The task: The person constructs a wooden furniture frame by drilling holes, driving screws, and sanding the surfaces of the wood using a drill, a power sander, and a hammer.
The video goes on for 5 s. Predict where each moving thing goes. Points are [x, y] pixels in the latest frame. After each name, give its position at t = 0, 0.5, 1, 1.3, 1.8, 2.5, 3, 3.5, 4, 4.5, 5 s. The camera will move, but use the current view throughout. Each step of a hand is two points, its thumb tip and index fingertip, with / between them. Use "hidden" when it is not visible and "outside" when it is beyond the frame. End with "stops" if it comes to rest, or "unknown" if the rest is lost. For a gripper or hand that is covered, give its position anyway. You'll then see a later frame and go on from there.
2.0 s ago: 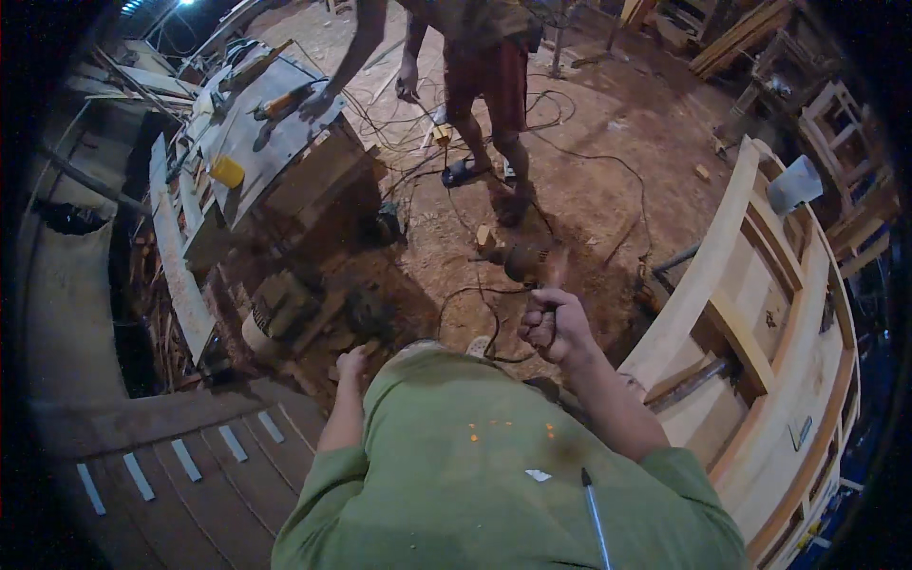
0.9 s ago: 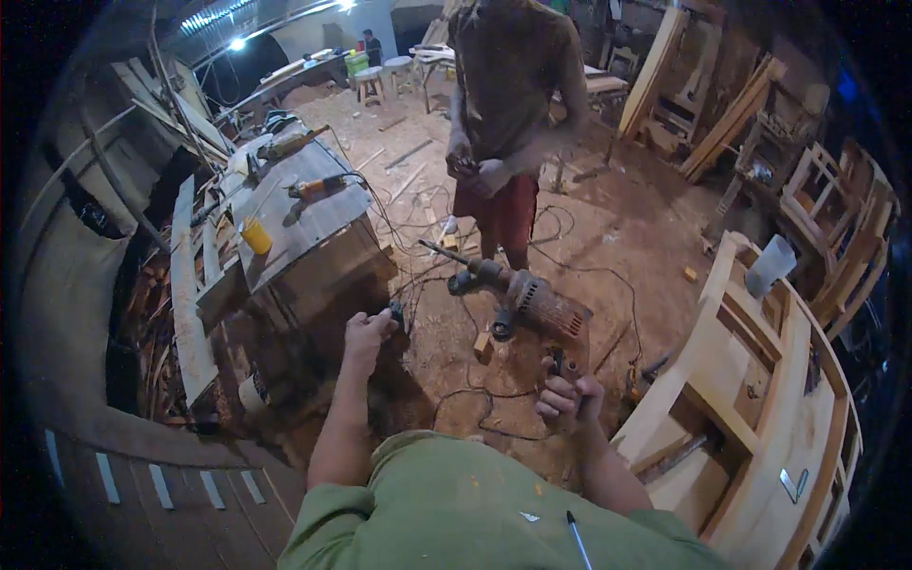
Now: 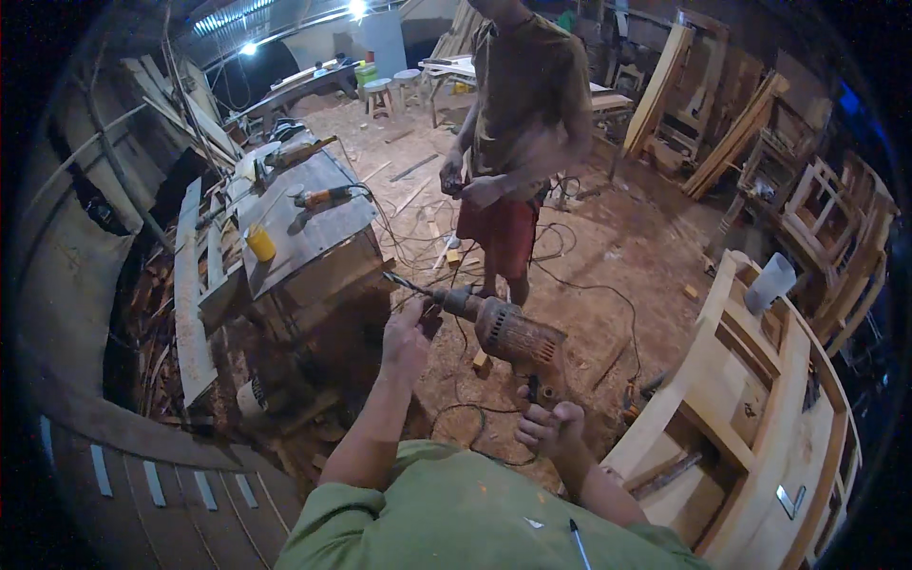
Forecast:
orange electric drill: [513, 332] [508, 335] [499, 342] [494, 346] [492, 356] [465, 377] [457, 389] [455, 392] [465, 394] [476, 394] [495, 387]
left hand: [414, 298]/[431, 299] [418, 299]/[423, 304] [404, 304]/[416, 300] [395, 305]/[405, 300] [391, 292]/[403, 293] [413, 312]/[419, 317] [393, 298]/[411, 304] [417, 301]/[433, 314] [425, 284]/[440, 298] [425, 295]/[447, 307] [351, 454]/[354, 458]
right hand: [560, 413]/[523, 391] [561, 412]/[522, 392] [555, 413]/[526, 406] [550, 417]/[512, 402] [527, 434]/[509, 426] [502, 445]/[499, 412] [497, 453]/[488, 415] [506, 435]/[503, 403] [503, 434]/[498, 396] [500, 428]/[499, 393] [510, 421]/[515, 385]

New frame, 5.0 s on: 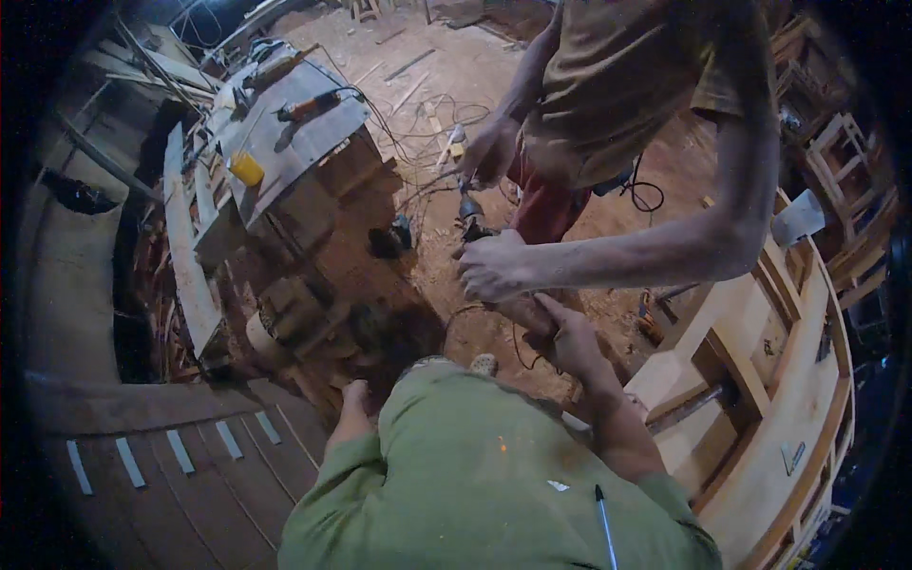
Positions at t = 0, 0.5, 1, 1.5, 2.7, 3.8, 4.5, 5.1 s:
orange electric drill: [516, 302] [498, 200] [498, 200] [498, 200] [498, 200] hidden hidden hidden
translucent plastic jug: [798, 218] [798, 218] [798, 218] [798, 218] [798, 218] [798, 218] [803, 227] [703, 97]
left hand: [365, 372]/[368, 377] [426, 349]/[419, 348] [510, 339]/[507, 342] [626, 383]/[618, 383] [505, 342]/[498, 338] [499, 217]/[497, 221] [807, 216]/[799, 230] [690, 88]/[683, 96]
right hand: [531, 337]/[536, 297] [617, 346]/[627, 327] [674, 454]/[682, 451] [637, 434]/[645, 420] [682, 425]/[697, 420] [684, 329]/[700, 351] [684, 337]/[678, 347] [714, 278]/[728, 291]

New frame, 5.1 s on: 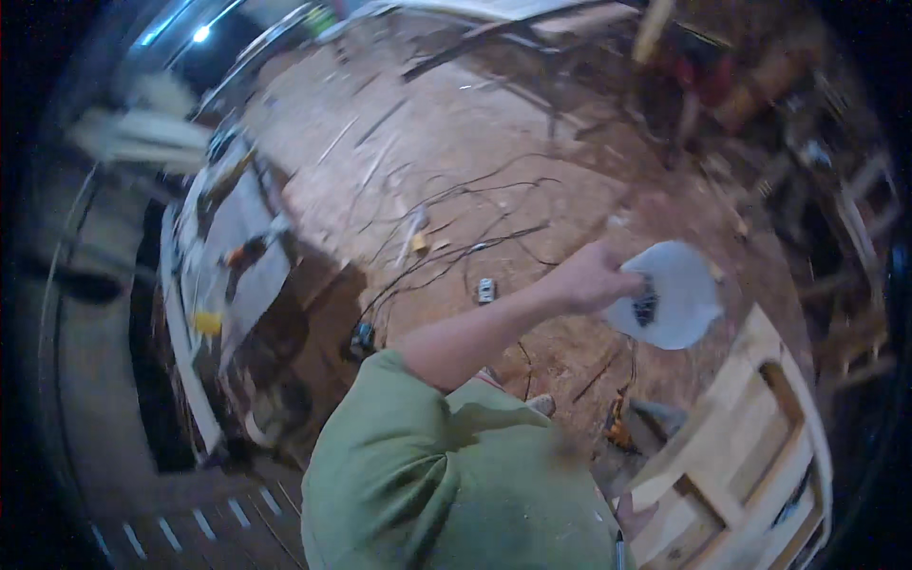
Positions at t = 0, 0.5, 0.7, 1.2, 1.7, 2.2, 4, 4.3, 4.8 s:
translucent plastic jug: [664, 295] [259, 311] [206, 325] [214, 336] hidden hidden hidden hidden hidden
bunch of dark screws: [689, 545] [689, 545] [689, 545] [689, 545] [689, 545] [689, 545] [672, 538] [673, 529] [675, 529]
left hand: [639, 281]/[627, 289] [258, 320]/[266, 323] [206, 332]/[212, 332] [203, 335]/[209, 336] [398, 352]/[399, 352] [578, 311]/[574, 304] [670, 535]/[670, 537] [671, 520]/[672, 522] [674, 527]/[675, 522]
right hand: [634, 489]/[657, 491] [666, 495]/[686, 505] [670, 493]/[688, 502] [648, 519]/[676, 524] [615, 501]/[633, 523] [663, 549]/[665, 552] [663, 540]/[668, 537] [667, 541]/[672, 539] [668, 522]/[676, 524]

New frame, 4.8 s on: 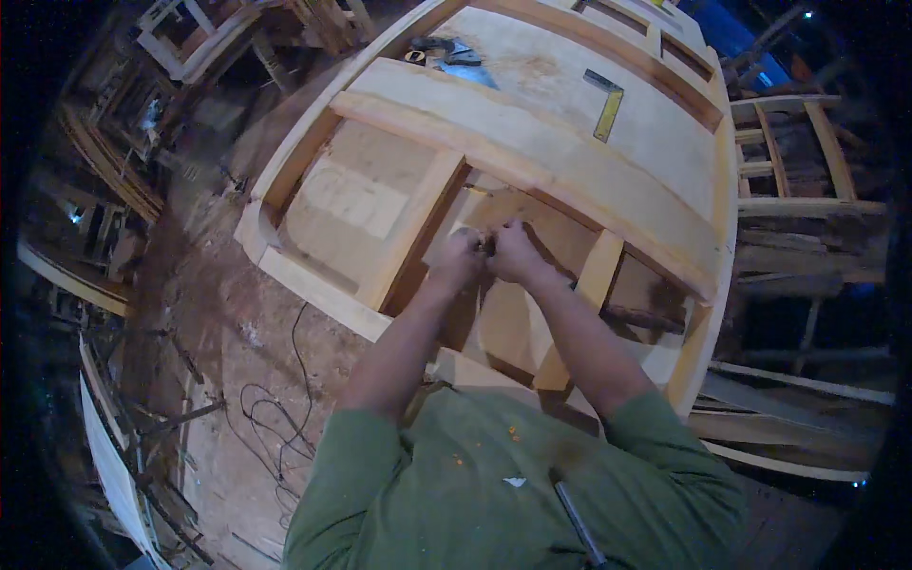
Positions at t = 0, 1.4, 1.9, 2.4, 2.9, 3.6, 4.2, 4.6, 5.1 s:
bunch of dark screws: [486, 245] [501, 258] [536, 247] [514, 262] [547, 250] [533, 263] [539, 265] [539, 270] [539, 278]
left hand: [482, 250]/[479, 246] [447, 260]/[443, 246] [473, 274]/[473, 270] [480, 273]/[483, 264] [496, 245]/[493, 240] [500, 267]/[500, 258] [479, 282]/[473, 277] [487, 260]/[480, 255] [509, 248]/[519, 235]
right hand: [482, 254]/[485, 236] [503, 261]/[503, 258] [539, 232]/[534, 233] [526, 236]/[519, 240] [552, 230]/[545, 232] [548, 242]/[539, 242] [542, 242]/[532, 245] [512, 283]/[513, 284] [507, 298]/[508, 295]

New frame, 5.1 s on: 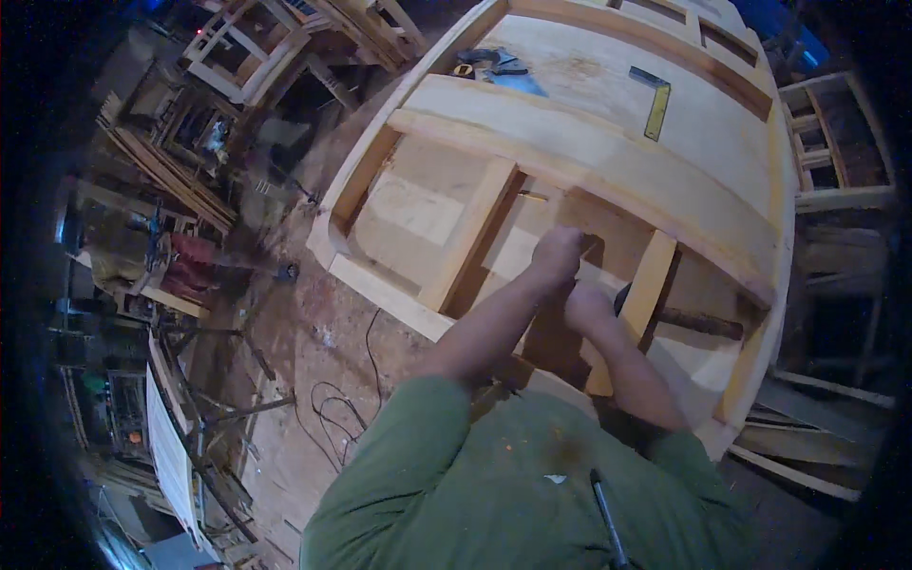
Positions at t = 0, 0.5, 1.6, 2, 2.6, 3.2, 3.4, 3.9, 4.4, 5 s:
bunch of dark screws: [596, 281] [596, 289] [548, 293] [424, 511] outside hidden hidden hidden hidden hidden
small yellow screwdriver bit: [533, 195] [533, 195] hidden hidden hidden hidden hidden outside hidden hidden
left hand: [573, 252]/[583, 239] [553, 261]/[546, 255] [497, 371]/[500, 370] [431, 520]/[433, 504] outside [627, 525]/[632, 520] [634, 504]/[639, 501] outside outside [512, 505]/[511, 503]
right hand: [570, 301]/[572, 299] [606, 267]/[598, 273] [543, 271]/[536, 280] [400, 502]/[405, 513] outside outside outside [477, 492]/[474, 485] [528, 459]/[518, 445] [628, 497]/[628, 485]

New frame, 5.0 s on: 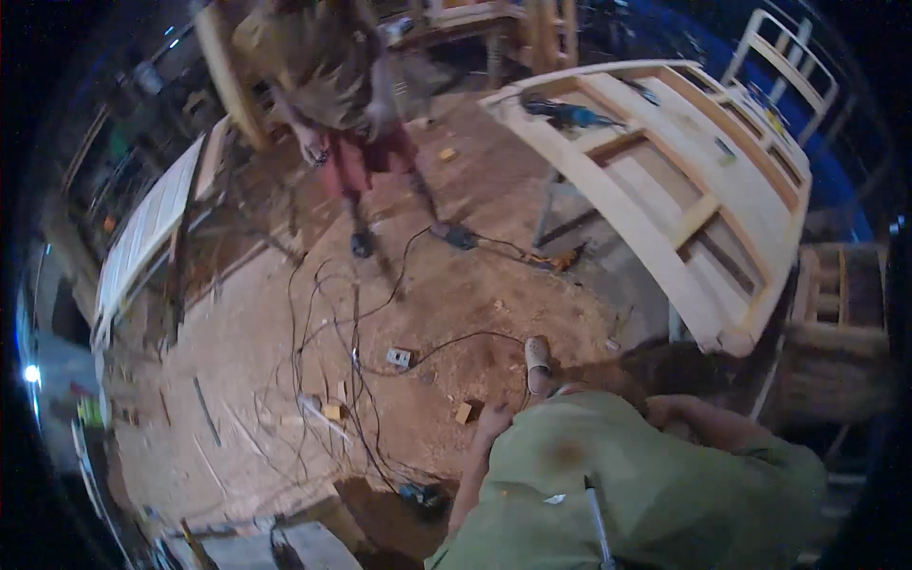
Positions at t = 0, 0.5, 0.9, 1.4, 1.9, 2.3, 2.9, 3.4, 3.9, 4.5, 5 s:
left hand: [501, 417]/[498, 417] [415, 448]/[419, 450] [453, 455]/[453, 460] [467, 444]/[462, 451] [461, 417]/[461, 422] [467, 394]/[463, 399] [484, 380]/[475, 385] [502, 346]/[487, 355] [512, 343]/[494, 344] [608, 184]/[595, 174] [618, 196]/[612, 196]
right hand: [636, 429]/[634, 423] [642, 453]/[645, 448] [643, 442]/[643, 440] [654, 421]/[656, 420] [653, 433]/[655, 429] [660, 409]/[655, 405] [753, 275]/[758, 268] [724, 285]/[727, 271] stops

